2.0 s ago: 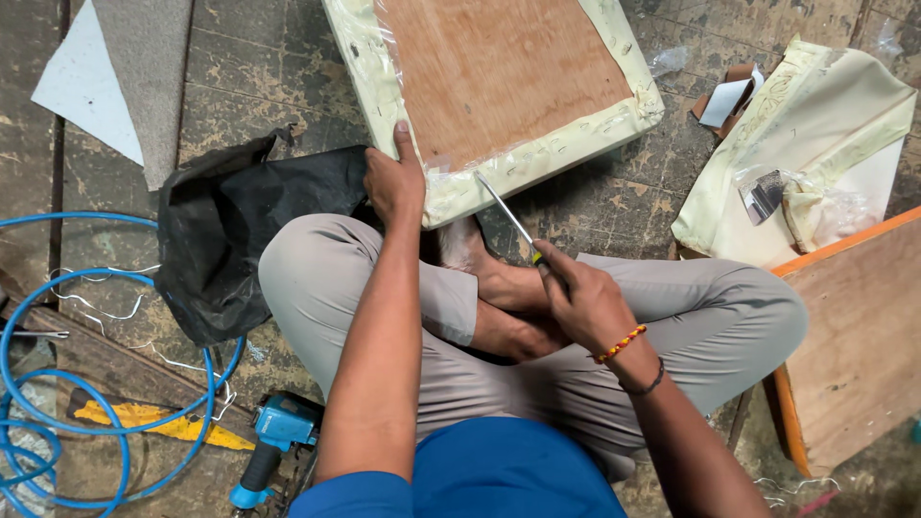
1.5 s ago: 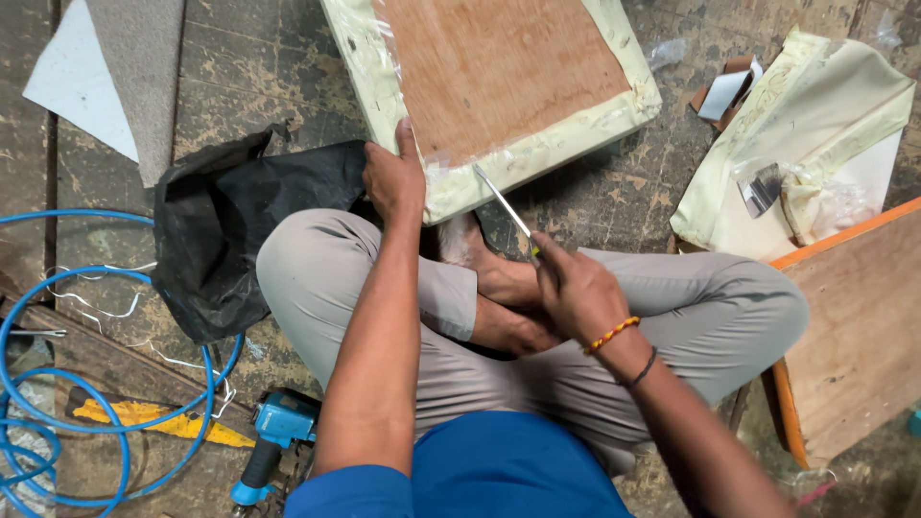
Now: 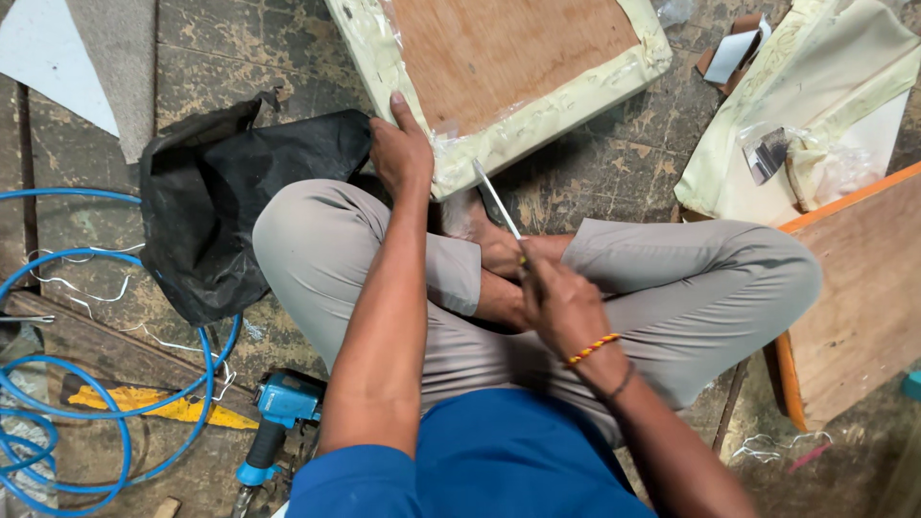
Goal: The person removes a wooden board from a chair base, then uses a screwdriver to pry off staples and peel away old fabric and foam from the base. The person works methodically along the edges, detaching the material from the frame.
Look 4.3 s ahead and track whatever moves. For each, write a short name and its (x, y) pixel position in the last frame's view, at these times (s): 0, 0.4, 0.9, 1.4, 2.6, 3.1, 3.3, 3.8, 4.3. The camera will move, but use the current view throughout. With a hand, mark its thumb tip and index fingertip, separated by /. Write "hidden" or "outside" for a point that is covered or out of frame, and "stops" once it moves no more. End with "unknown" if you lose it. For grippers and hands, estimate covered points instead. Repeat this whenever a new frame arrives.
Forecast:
wooden chair seat with cream fabric edging: (497, 46) (497, 38) (498, 39) (498, 38) (498, 23) (507, 38) (510, 40) (509, 37) outside
black and yellow screwdriver: (524, 255) (518, 258) (528, 261) (525, 252) (529, 266) (536, 280) (538, 279) (588, 236) (535, 170)
strip of clear plastic film: (486, 127) (486, 127) (486, 127) (486, 127) (486, 127) (486, 127) (486, 127) (519, 120) (525, 114)
left hand: (399, 94)/(396, 125) (397, 90)/(394, 124) (399, 92)/(397, 125) (402, 94)/(399, 125) (410, 92)/(415, 121) (427, 95)/(416, 116) (443, 105)/(400, 102) (474, 183)/(469, 165) (466, 164)/(461, 160)
right hand: (526, 276)/(525, 243) (530, 269)/(519, 258) (531, 281)/(530, 248) (526, 268)/(524, 236) (528, 292)/(533, 253) (539, 305)/(540, 267) (542, 304)/(541, 266) (579, 266)/(594, 222) (502, 184)/(537, 168)

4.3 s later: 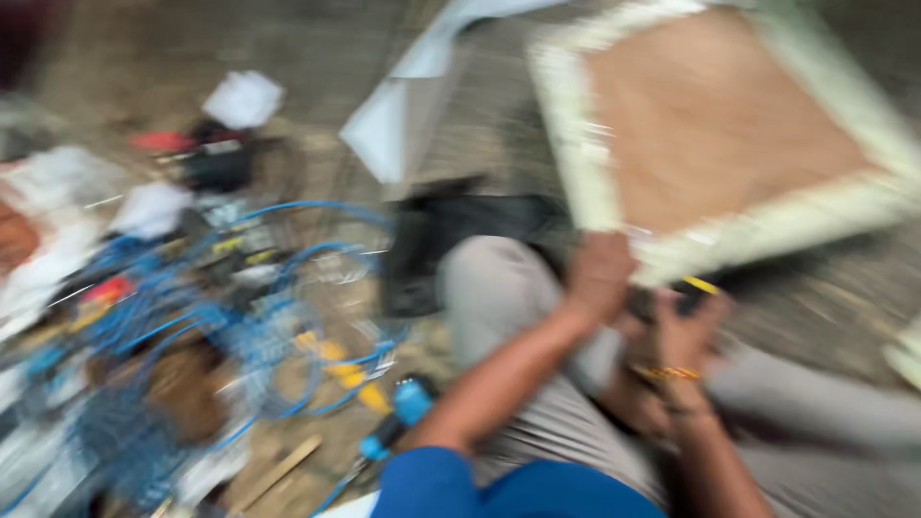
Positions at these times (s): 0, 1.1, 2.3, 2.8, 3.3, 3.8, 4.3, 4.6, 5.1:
wooden chair seat with cream fabric edging: (719, 127) (708, 157) (700, 137) (704, 135) (697, 132) (620, 137) (606, 159) (598, 171) (591, 173)
black and yellow screwdriver: (699, 285) (665, 274) (724, 258) (693, 284) (742, 272) (775, 207) (784, 390) (776, 405) (751, 392)
strip of clear plastic film: (691, 230) (661, 234) outside (799, 278) stops
left hand: (626, 261)/(622, 257) (615, 257)/(608, 248) (905, 300)/(892, 283) (624, 109)/(610, 93) (560, 114)/(576, 126) (557, 249)/(568, 248) (693, 313)/(687, 302) (718, 313)/(709, 292) (708, 303)/(701, 294)
right hand: (659, 288)/(703, 284) (632, 263)/(676, 258) (665, 281)/(662, 274) (667, 268)/(695, 273) (697, 261)/(743, 258) (744, 224)/(789, 195) (779, 415)/(802, 370) (772, 435)/(783, 385) (742, 416)/(756, 376)

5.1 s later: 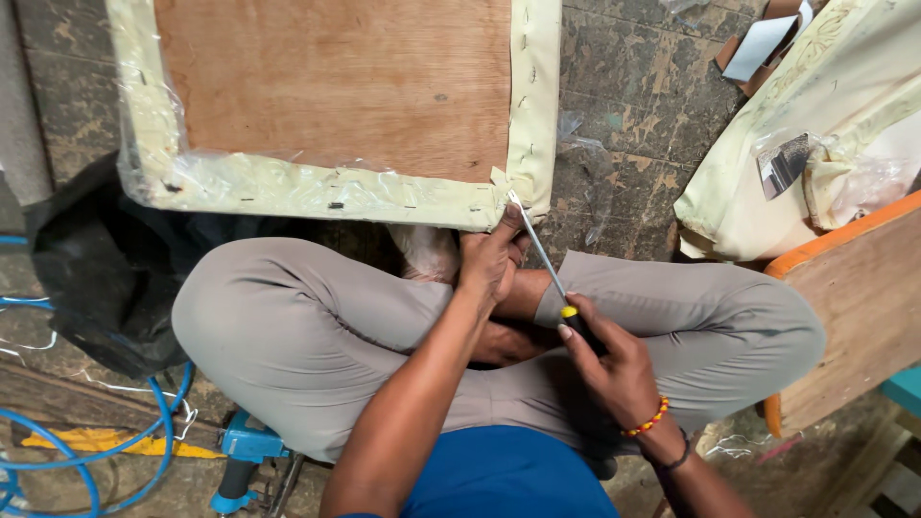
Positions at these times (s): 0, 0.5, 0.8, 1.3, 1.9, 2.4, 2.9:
wooden chair seat with cream fabric edging: (340, 65) (344, 47) (340, 49) (337, 50) (337, 46) (339, 46) (341, 58)
black and yellow screwdriver: (568, 309) (549, 294) (587, 331) (591, 329) (566, 325) (589, 313) (575, 327)
left hand: (516, 207)/(509, 192) (505, 202)/(506, 182) (507, 202)/(505, 182) (517, 209)/(506, 185) (499, 193)/(501, 175) (490, 190)/(508, 172) (518, 203)/(516, 188)
right hand: (565, 333)/(570, 295) (567, 318)/(552, 284) (589, 357)/(595, 318) (596, 359)/(596, 316) (558, 348)/(572, 313) (587, 343)/(604, 307) (581, 348)/(581, 306)

